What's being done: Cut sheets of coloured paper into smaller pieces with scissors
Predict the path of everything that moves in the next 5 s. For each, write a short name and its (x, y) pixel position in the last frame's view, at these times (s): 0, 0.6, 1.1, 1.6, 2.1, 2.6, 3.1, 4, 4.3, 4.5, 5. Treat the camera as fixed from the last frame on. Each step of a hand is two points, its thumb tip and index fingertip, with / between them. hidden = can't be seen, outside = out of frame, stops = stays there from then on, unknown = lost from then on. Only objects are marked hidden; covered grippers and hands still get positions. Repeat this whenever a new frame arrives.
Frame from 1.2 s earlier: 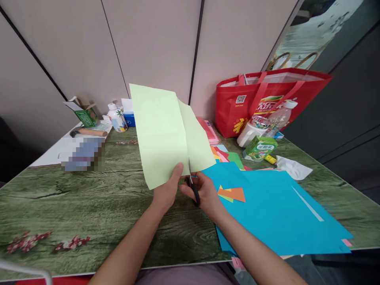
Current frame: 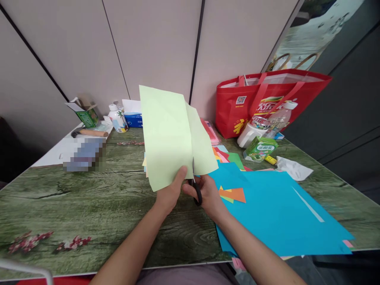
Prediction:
light green paper sheet: (176, 139) (176, 139) (176, 139) (179, 138) (183, 132) (180, 132) (138, 113) (171, 147) (165, 142) (162, 134) (164, 136)
black-handled scissors: (195, 183) (195, 183) (195, 184) (197, 183) (201, 179) (199, 180) (199, 173) (242, 163) (188, 181) stops
left hand: (183, 167)/(175, 158) (184, 167)/(174, 157) (184, 167)/(177, 160) (187, 169)/(178, 160) (189, 169)/(183, 155) (171, 163)/(171, 158) (138, 155)/(145, 146) (153, 158)/(153, 155) (149, 154)/(148, 152) (147, 154)/(145, 151) (148, 156)/(147, 153)
right hand: (181, 187)/(185, 177) (181, 188)/(186, 177) (180, 186)/(186, 177) (184, 183)/(185, 163) (187, 178)/(195, 166) (186, 180)/(191, 166) (191, 173)/(188, 169) (221, 158)/(228, 152) (181, 192)/(182, 180) (181, 192)/(179, 181) (181, 187)/(180, 181)

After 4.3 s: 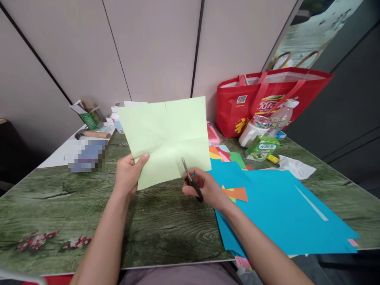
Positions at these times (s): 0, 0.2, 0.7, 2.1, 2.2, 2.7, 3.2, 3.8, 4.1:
light green paper sheet: (167, 142) (164, 134) (166, 136) (180, 146) stops
left hand: (152, 154)/(150, 152) (150, 153)/(148, 151) (151, 156)/(150, 153) (162, 162)/(162, 159) stops

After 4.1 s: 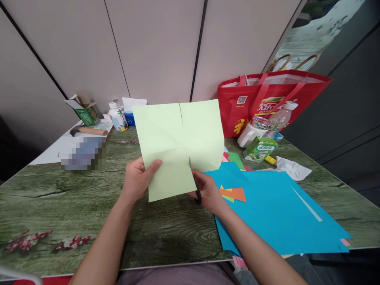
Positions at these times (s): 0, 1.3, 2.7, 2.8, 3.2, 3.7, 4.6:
left hand: (160, 162)/(160, 159) (159, 163)/(159, 160) (160, 163)/(161, 161) (162, 164)/(162, 163) (163, 166)/(163, 165) stops

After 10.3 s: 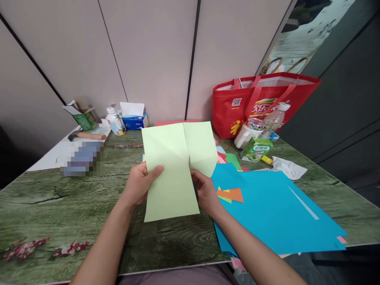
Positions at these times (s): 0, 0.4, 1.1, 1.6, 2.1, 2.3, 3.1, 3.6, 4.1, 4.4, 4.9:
light green paper sheet: (177, 165) (176, 165) (175, 165) (177, 166) (176, 167) (175, 167) (173, 168) (172, 166) (166, 181) (168, 186) (177, 173)
black-handled scissors: (193, 180) (193, 180) (193, 180) (194, 181) (194, 181) (194, 181) (193, 181) (192, 182) (218, 160) (208, 167) (223, 160)
right hand: (179, 187)/(179, 176) (179, 187)/(180, 177) (180, 187)/(180, 178) (181, 187)/(182, 176) (180, 187)/(181, 176) (180, 187)/(181, 176) (181, 185)/(181, 177) (179, 188)/(178, 178) (211, 157)/(211, 157) (198, 169)/(201, 164) (214, 159)/(221, 154)

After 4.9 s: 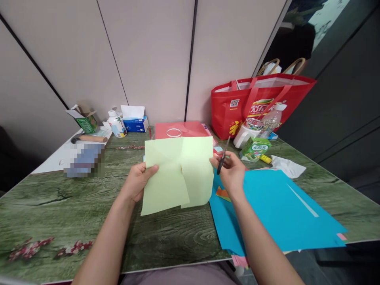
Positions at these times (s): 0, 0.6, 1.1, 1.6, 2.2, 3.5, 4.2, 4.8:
light green paper sheet: (177, 173) (167, 166) (167, 167) (169, 166) (175, 170) stops
black-handled scissors: (222, 160) (185, 186) (186, 188) (187, 186) (191, 178) stops
right hand: (213, 159)/(220, 154) (179, 194)/(171, 179) (179, 198)/(170, 178) (182, 197)/(175, 166) (180, 186)/(177, 174) (179, 190)/(183, 179) (180, 186)/(184, 181) (181, 185)/(184, 180)

